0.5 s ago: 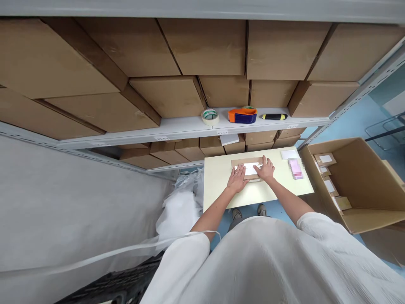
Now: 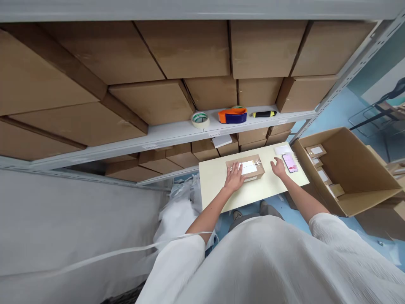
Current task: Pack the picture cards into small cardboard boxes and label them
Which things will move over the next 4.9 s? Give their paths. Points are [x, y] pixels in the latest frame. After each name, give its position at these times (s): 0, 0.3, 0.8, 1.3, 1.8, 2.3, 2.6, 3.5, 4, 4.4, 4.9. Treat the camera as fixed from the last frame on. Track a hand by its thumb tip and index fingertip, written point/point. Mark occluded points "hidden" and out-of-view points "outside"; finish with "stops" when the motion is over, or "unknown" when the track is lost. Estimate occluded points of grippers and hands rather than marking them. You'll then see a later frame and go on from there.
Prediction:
white adhesive label: hidden hidden hidden hidden hidden hidden [283, 145] [274, 142] [271, 142] [269, 143] [253, 160]
left hand: [246, 176]/[243, 163] [262, 169]/[261, 159] [277, 158]/[277, 153] [276, 161]/[275, 156] [277, 157]/[277, 154] [283, 147]/[280, 145] [279, 149]/[278, 146] [268, 144]/[265, 141] [272, 144]/[267, 139] [269, 144]/[260, 139] [242, 161]/[235, 153]
right hand: [272, 161]/[274, 158] [284, 161]/[284, 159] [285, 148]/[284, 149] [275, 153]/[276, 151] [280, 149]/[279, 149] [285, 145]/[285, 145] [288, 143]/[287, 144] [298, 145]/[297, 146] [291, 146]/[287, 143] [280, 152]/[279, 145] [265, 154]/[264, 153]

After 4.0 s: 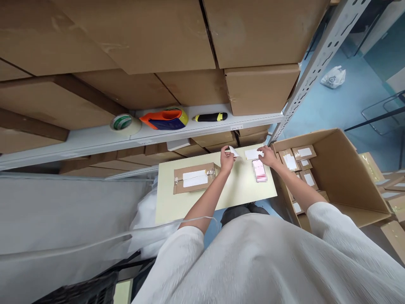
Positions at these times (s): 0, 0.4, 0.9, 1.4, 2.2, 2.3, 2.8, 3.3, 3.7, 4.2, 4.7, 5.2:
small taped cardboard box: [196, 178] [196, 178] [196, 178] [196, 178] [196, 178] [196, 178] [197, 182] [194, 183] [197, 183] [203, 180] [247, 182] [318, 195]
white adhesive label: [232, 151] [225, 154] [199, 176] [189, 180] [197, 179] [197, 180] [196, 180] [194, 181] [197, 181] [206, 179] [249, 181] [316, 194]
left hand: [232, 154]/[228, 146] [223, 157]/[216, 148] [185, 177]/[179, 167] [178, 183]/[173, 176] [183, 183]/[182, 176] [183, 183]/[183, 176] [183, 185]/[187, 179] [185, 192]/[190, 180] [186, 192]/[182, 179] [201, 195]/[192, 177] [240, 198]/[236, 179] [298, 200]/[307, 183]
right hand: [259, 156]/[257, 152] [240, 165]/[240, 156] [210, 173]/[210, 171] [194, 182]/[198, 178] [207, 176]/[206, 173] [208, 176]/[206, 173] [207, 177]/[206, 174] [196, 192]/[200, 175] [205, 187]/[213, 172] [212, 193]/[221, 172] [253, 199]/[267, 181] [316, 213]/[341, 204]

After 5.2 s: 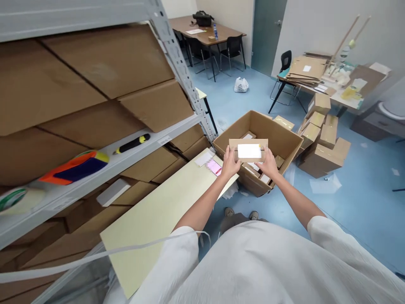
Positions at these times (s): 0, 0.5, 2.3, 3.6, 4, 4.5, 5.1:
small taped cardboard box: [249, 150] [264, 149] [254, 144] [257, 144] stops
white adhesive label: [249, 151] [264, 149] [254, 143] stops
left hand: [239, 162]/[236, 147] [254, 154]/[256, 144] [250, 154]/[250, 151] [254, 148]/[255, 144] [253, 157]/[253, 151] [219, 178]/[217, 171] [129, 276]/[123, 267]
right hand: [255, 162]/[264, 146] [266, 158]/[277, 146] [251, 151]/[254, 147] [265, 151]/[265, 147] [261, 157]/[259, 153] [225, 171]/[222, 168] [139, 253]/[134, 253]

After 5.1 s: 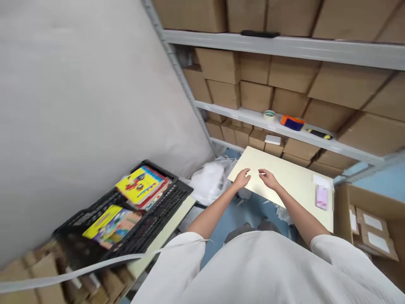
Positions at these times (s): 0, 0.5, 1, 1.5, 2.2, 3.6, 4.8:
small pink picture card pack: hidden hidden hidden [117, 232] [99, 235] [240, 169] [256, 168]
left hand: [249, 176]/[251, 170] [201, 184]/[200, 177] [127, 230]/[127, 219] [112, 240]/[114, 234] [93, 241]/[93, 237] [236, 172]/[237, 171] [250, 172]/[254, 169]
right hand: [260, 174]/[257, 172] [209, 175]/[205, 175] [144, 210]/[138, 212] [123, 232]/[124, 232] [111, 232]/[109, 232] [247, 171]/[246, 170] [261, 175]/[261, 172]

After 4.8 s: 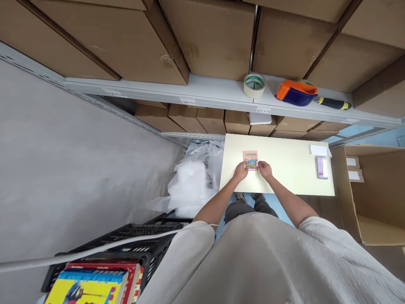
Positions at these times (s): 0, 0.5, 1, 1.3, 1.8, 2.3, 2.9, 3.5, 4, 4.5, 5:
small pink picture card pack: [251, 160] [255, 160] [241, 160] [241, 161] [255, 159] [253, 158] [244, 155] [232, 145] stops
left hand: [246, 169]/[248, 162] [253, 169]/[253, 162] [239, 164]/[236, 159] [237, 168]/[238, 161] [252, 166]/[252, 162] [241, 166]/[243, 162] [240, 176]/[245, 167] [230, 166]/[233, 155] [238, 161]/[241, 153] [264, 163]/[267, 159] [280, 171]/[283, 166]
right hand: [259, 167]/[257, 163] [258, 164]/[260, 162] [253, 166]/[252, 167] [250, 167]/[249, 165] [257, 162]/[257, 161] [254, 167]/[251, 166] [250, 172]/[246, 164] [239, 166]/[235, 155] [259, 162]/[257, 153] [327, 125]/[325, 118] [330, 107]/[329, 104]

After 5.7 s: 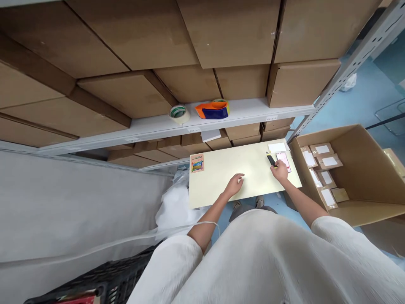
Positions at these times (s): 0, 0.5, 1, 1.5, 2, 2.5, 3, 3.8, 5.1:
orange and blue tape dispenser: [212, 110] [212, 110] [212, 110] [212, 112] [224, 133] [259, 164] [261, 168] [259, 172] hidden
black and yellow utility knife: [272, 161] [273, 170] [274, 174] [274, 174] [274, 174] [274, 174] [274, 174] [274, 174] hidden
left hand: [242, 180]/[246, 176] [238, 185]/[242, 181] [230, 179]/[233, 175] [216, 180]/[220, 176] [222, 180]/[227, 176] [232, 187]/[236, 183] [231, 190]/[235, 186] [204, 192]/[207, 186] [177, 214]/[174, 211]
right hand: [274, 167]/[274, 165] [274, 176]/[274, 174] [246, 137]/[245, 135] [218, 113]/[219, 111] [231, 142]/[232, 138] [260, 171]/[261, 170] [261, 175]/[261, 173] [225, 170]/[225, 169] [176, 198]/[175, 200]

